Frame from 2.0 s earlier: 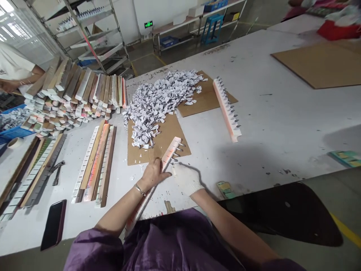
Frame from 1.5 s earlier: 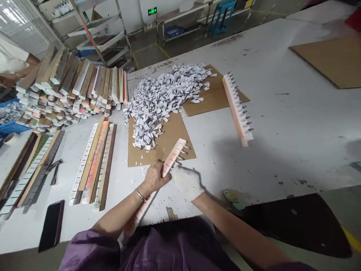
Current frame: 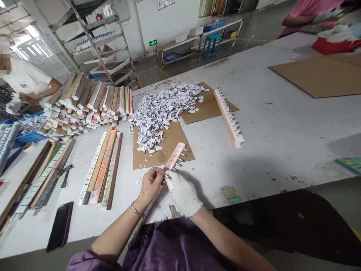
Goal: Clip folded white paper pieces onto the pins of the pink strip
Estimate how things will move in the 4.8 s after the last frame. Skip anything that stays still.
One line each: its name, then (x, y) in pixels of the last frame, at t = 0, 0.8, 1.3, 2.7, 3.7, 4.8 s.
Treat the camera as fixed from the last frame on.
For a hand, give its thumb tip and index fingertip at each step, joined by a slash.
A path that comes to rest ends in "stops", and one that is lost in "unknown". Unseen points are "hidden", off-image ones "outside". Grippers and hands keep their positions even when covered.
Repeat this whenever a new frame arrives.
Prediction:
pink slotted strip: (159, 184) (159, 185) (161, 186) (167, 173) (163, 181) (162, 180)
cream-handled pick tool: (169, 183) (174, 181) hidden (174, 192) hidden (184, 184)
left hand: (164, 172)/(164, 176) (167, 178)/(164, 175) (167, 180)/(166, 175) (170, 178)/(167, 182) (168, 182)/(166, 174) (158, 149)/(159, 147)
right hand: (169, 179)/(165, 175) (177, 179)/(178, 181) (176, 178)/(176, 181) (175, 188)/(173, 187) (177, 177)/(177, 179) (185, 180)/(182, 178)

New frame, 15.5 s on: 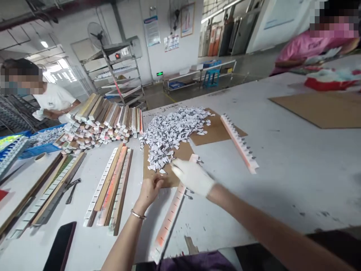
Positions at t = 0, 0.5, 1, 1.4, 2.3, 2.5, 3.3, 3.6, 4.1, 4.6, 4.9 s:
pink slotted strip: (175, 205) (175, 205) (180, 200) (180, 201) (180, 201) (182, 199) (183, 191) stops
cream-handled pick tool: hidden (210, 210) (195, 231) (196, 228) (189, 209) (188, 206) (188, 212) (191, 209) hidden hidden hidden
left hand: (163, 180)/(165, 179) (161, 175)/(165, 173) (185, 220)/(186, 217) (181, 215)/(179, 210) (181, 211)/(180, 201) (183, 207)/(180, 197) (180, 200)/(179, 208) (183, 208)/(177, 195) (180, 206)/(179, 196) stops

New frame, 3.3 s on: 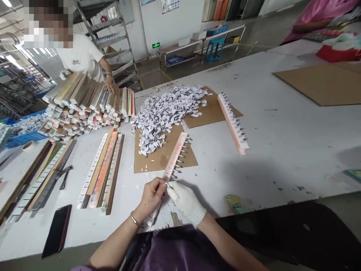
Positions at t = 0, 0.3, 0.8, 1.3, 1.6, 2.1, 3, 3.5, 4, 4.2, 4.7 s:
cream-handled pick tool: (172, 193) (176, 189) hidden hidden hidden (176, 192) (178, 198) hidden hidden hidden (174, 197)
left hand: (165, 184)/(164, 190) (169, 189)/(164, 178) (166, 188)/(166, 179) (166, 188)/(166, 179) (166, 190)/(166, 180) (144, 154)/(144, 152) (169, 196)/(163, 180) (165, 192)/(162, 191) (165, 194)/(164, 192) (165, 192)/(163, 185) (139, 153)/(142, 154)
right hand: (170, 188)/(165, 187) (177, 187)/(178, 190) (178, 187)/(178, 190) (177, 186)/(177, 189) (174, 185)/(174, 188) (175, 190)/(171, 181) (179, 196)/(179, 198) (176, 193)/(176, 196) (173, 193)/(173, 195) (172, 194)/(173, 197) (173, 193)/(169, 189)

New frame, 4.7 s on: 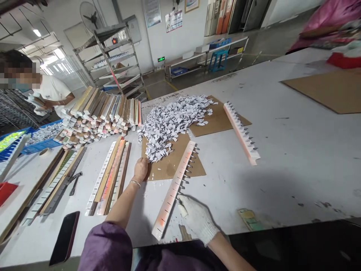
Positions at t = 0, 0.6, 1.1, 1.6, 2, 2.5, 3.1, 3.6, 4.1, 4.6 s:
pink slotted strip: (175, 187) (177, 184) (175, 181) (177, 182) (179, 181) (180, 177) (181, 173) (179, 175) (178, 177) (178, 177)
cream-handled pick tool: (182, 209) (185, 219) (178, 213) (180, 208) (181, 204) (183, 199) (183, 200) (180, 220) (187, 226) (191, 242)
left hand: (147, 161)/(149, 162) (178, 211)/(168, 200) (170, 208)/(170, 205) (171, 212)/(170, 202) (172, 213)/(170, 201) unknown
right hand: (182, 205)/(177, 200) (185, 216)/(184, 217) (182, 211)/(181, 214) (184, 212)/(184, 216) (180, 212)/(181, 215) (180, 197)/(180, 194) (183, 195)/(179, 188) (176, 215)/(178, 219) (181, 226)/(182, 218) (183, 236)/(186, 241)

